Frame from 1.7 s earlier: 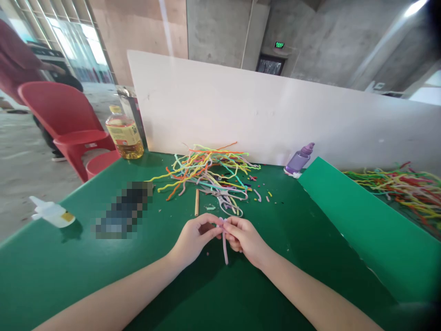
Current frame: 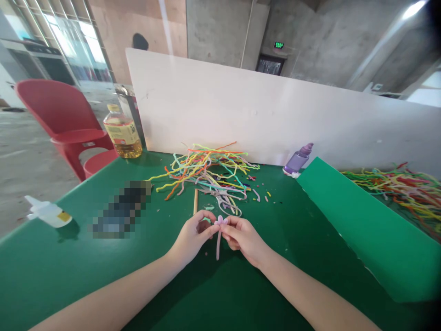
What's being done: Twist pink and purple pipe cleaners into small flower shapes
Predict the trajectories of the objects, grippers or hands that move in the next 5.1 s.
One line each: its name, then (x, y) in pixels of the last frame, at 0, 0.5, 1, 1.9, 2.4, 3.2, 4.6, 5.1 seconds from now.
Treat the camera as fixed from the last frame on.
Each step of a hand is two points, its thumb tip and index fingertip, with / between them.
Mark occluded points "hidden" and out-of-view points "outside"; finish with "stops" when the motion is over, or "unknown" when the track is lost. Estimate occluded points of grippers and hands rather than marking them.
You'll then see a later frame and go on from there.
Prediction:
left hand: (219, 225)/(217, 223) (219, 224)/(218, 230) (218, 223)/(217, 229) (222, 226)/(221, 228) (220, 224)/(217, 227) (219, 222)/(216, 226) (219, 225)/(215, 242) (218, 222)/(211, 241)
right hand: (222, 224)/(226, 231) (221, 224)/(227, 234) (219, 230)/(218, 233) (217, 233)/(212, 238) (217, 232)/(212, 238) (220, 229)/(222, 236) (225, 233)/(224, 236) (223, 229)/(224, 241)

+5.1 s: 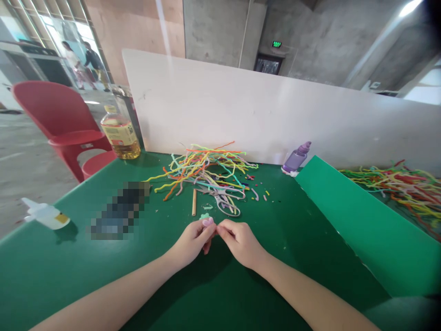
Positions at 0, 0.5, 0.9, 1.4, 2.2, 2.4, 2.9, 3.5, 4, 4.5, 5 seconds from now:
left hand: (215, 221)/(209, 240) (215, 227)/(216, 240) (214, 221)/(209, 240) (208, 218)/(206, 238) (215, 222)/(215, 230) (214, 220)/(213, 231) (216, 221)/(213, 235) (215, 223)/(214, 229) (215, 222)/(215, 228) (212, 219)/(210, 228) (212, 218)/(213, 222)
right hand: (221, 228)/(222, 240) (220, 226)/(221, 238) (222, 234)/(218, 233) (225, 233)/(218, 226) (226, 230)/(220, 223) (225, 232)/(218, 223) (225, 231)/(220, 225) (222, 230)/(222, 235) (218, 225)/(214, 238) (219, 226)/(217, 229) (219, 225)/(216, 228)

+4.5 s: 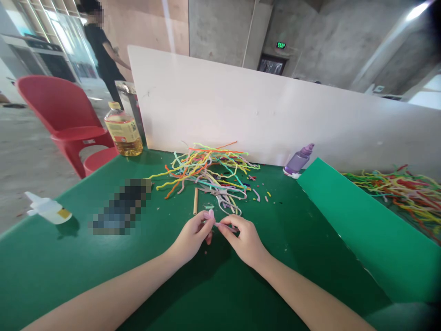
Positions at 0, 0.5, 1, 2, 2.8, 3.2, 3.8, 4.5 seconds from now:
left hand: (214, 218)/(212, 227) (215, 218)/(215, 222) (215, 217)/(215, 223) (217, 220)/(215, 227) (220, 220)/(217, 228) (222, 227)/(217, 234) (216, 217)/(214, 227) (220, 224)/(216, 233)

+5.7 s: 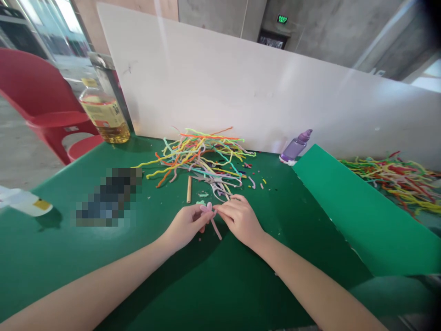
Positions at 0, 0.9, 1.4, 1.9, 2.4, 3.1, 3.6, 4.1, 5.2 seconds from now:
left hand: (213, 213)/(209, 222) (211, 209)/(207, 218) (213, 213)/(208, 223) (217, 218)/(210, 226) (209, 205)/(206, 217) (212, 210)/(210, 219) (212, 211)/(209, 222) (212, 210)/(210, 218) (203, 203)/(210, 203)
right hand: (221, 210)/(213, 210) (216, 217)/(218, 223) (219, 216)/(222, 226) (220, 215)/(225, 227) (219, 212)/(216, 213) (216, 214)/(213, 216) (219, 222)/(210, 221) (214, 213)/(213, 221) (215, 217)/(215, 219)

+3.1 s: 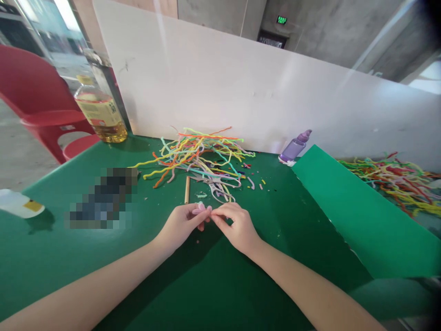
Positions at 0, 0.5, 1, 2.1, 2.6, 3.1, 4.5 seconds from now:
pink pipe cleaner flower: (202, 210) (200, 211) (202, 213) (205, 216) (208, 220) (204, 211) (201, 207)
left hand: (210, 212)/(208, 221) (210, 212)/(207, 224) (210, 211)/(208, 220) (201, 204)/(208, 204) (213, 223)/(215, 224) (210, 211)/(207, 228) (207, 209)/(200, 226)
right hand: (215, 216)/(211, 218) (217, 224)/(208, 223) (213, 215)/(211, 223) (213, 218)/(214, 220) (215, 224)/(218, 229) (210, 223)/(212, 225) (219, 213)/(211, 207)

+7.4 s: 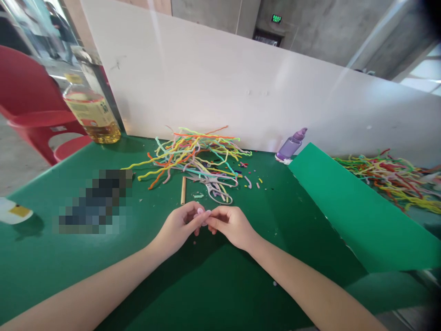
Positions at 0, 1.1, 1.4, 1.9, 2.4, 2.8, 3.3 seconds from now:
left hand: (209, 214)/(204, 218) (201, 206)/(202, 213) (206, 210)/(208, 212) (203, 207)/(204, 211) (209, 218)/(209, 222) (209, 217)/(209, 216) (206, 211)/(208, 209)
right hand: (206, 220)/(206, 222) (209, 217)/(208, 217) (209, 217)/(209, 220) (213, 215)/(210, 215) stops

